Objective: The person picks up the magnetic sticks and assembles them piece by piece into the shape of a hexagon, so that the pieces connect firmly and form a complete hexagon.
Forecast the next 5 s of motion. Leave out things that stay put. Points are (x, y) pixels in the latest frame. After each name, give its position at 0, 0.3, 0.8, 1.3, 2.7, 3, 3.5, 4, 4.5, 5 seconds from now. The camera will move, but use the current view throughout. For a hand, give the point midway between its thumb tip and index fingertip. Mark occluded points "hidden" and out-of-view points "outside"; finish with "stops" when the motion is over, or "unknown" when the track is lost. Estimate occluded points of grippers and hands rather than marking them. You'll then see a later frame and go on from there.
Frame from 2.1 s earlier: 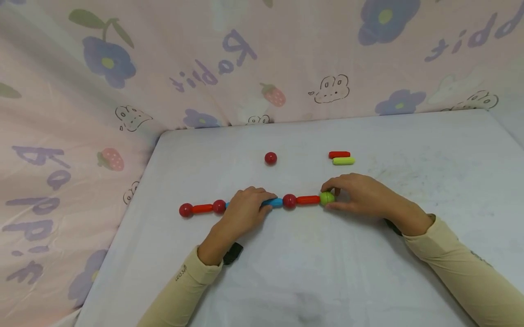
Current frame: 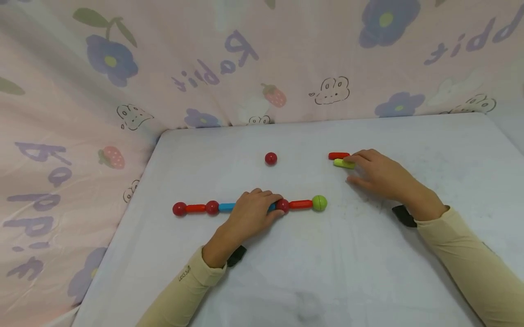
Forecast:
yellow-green magnetic stick: (343, 163) (344, 166) (345, 171) (345, 173) (331, 190) (328, 197) stops
right hand: (352, 173) (352, 174) (353, 176) (353, 176) (339, 193) (336, 199) (335, 200) (335, 201) (331, 190) (314, 176)

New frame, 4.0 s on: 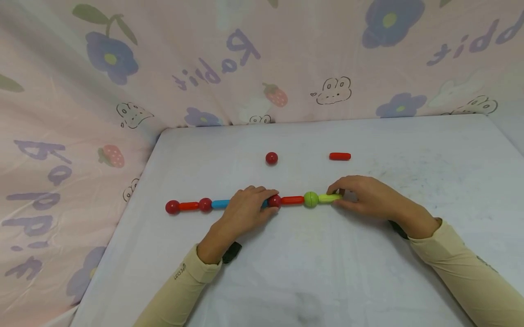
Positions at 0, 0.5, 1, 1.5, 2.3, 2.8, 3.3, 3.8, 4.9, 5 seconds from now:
red magnetic ball: (272, 158) (272, 158) (272, 158) (272, 158) (271, 159) (277, 166) (281, 163) (293, 166) (317, 170) (320, 171)
right hand: (336, 201) (332, 190) (315, 176) (297, 165) (273, 161) (275, 171) (280, 168) (293, 169) (318, 173) (321, 173)

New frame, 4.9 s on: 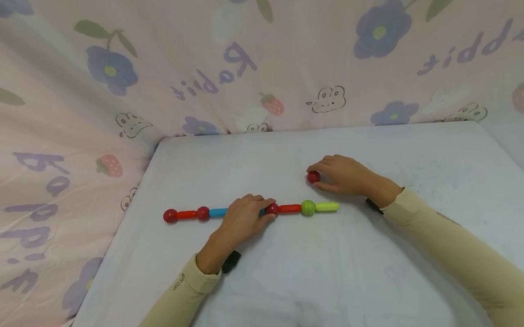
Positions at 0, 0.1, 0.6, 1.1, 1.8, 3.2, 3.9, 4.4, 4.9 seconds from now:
red magnetic ball: (314, 176) (316, 177) (328, 176) (339, 177) (343, 180) (346, 199) stops
right hand: (315, 179) (318, 179) (331, 178) (342, 181) (346, 184) (349, 202) (347, 205) (348, 200) (350, 181)

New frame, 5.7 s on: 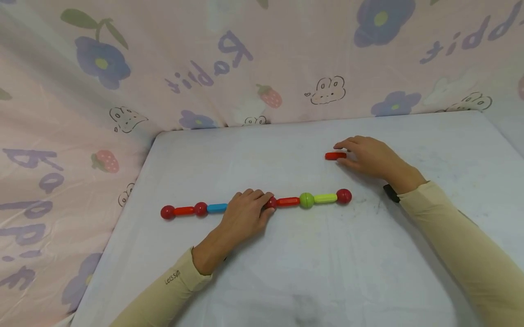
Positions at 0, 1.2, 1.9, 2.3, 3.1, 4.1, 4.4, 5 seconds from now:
red magnetic stick: (336, 155) (339, 155) (345, 162) (351, 167) (357, 177) (363, 194) stops
right hand: (342, 156) (345, 158) (352, 165) (357, 170) (365, 181) (371, 198) (367, 199) (349, 195)

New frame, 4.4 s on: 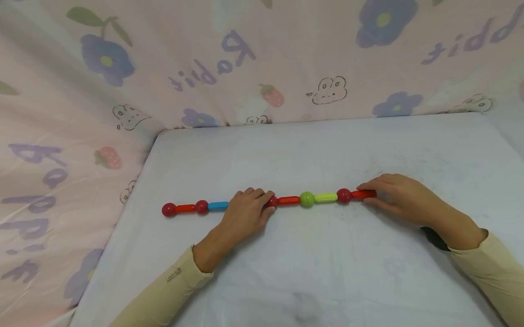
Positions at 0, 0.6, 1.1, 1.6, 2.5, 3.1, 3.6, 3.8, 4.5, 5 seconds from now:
chain of magnetic sticks and balls: (272, 202) (272, 195) (276, 183) (282, 173) (281, 170) (281, 170) (288, 160) (289, 159) (290, 158) (299, 150)
green magnetic ball: (307, 199) (307, 194) (310, 184) (311, 165) (312, 163) (312, 163) (321, 159) (321, 158) (323, 158) (331, 156)
yellow-green magnetic stick: (326, 197) (326, 194) (328, 184) (326, 172) (326, 171) (326, 172) (331, 170) (331, 170) (332, 170) (337, 168)
red magnetic ball: (344, 195) (344, 192) (346, 184) stops
red magnetic stick: (363, 194) (361, 192) (362, 188) (358, 192) (352, 200) (348, 199) (343, 200) (343, 200) (342, 200) (337, 199)
left hand: (276, 205) (277, 198) (281, 184) (286, 176) (283, 172) (247, 191) (256, 182) (256, 182) (229, 197) (246, 191)
right hand: (368, 198) (350, 194) (351, 187) (348, 182) stops

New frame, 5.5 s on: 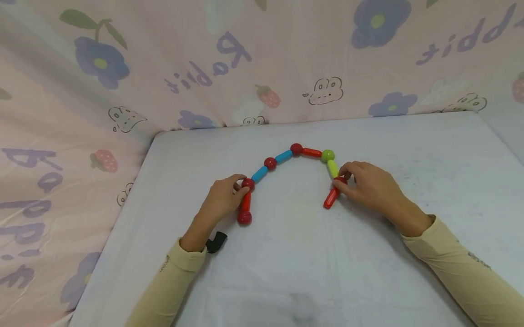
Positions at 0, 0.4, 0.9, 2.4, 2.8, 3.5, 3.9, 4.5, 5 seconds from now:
green magnetic ball: (327, 156) (328, 156) (328, 157) (330, 159) (331, 162) (332, 167) stops
yellow-green magnetic stick: (332, 169) (332, 167) (332, 167) (332, 169) (331, 171) (332, 174) (332, 177) (332, 182) (332, 186)
red magnetic ball: (341, 182) (339, 184) hidden hidden hidden hidden hidden hidden (331, 202)
red magnetic stick: (332, 198) (331, 198) (328, 198) (323, 199) (319, 201) (316, 201) (314, 203) stops
left hand: (249, 185) (249, 208) (262, 212) (294, 208) (295, 209) (297, 210) (299, 211) (300, 213) (270, 198)
right hand: (341, 182) (339, 192) (336, 196) (327, 201) (325, 204) (322, 205) (320, 207) (319, 208) (336, 179)

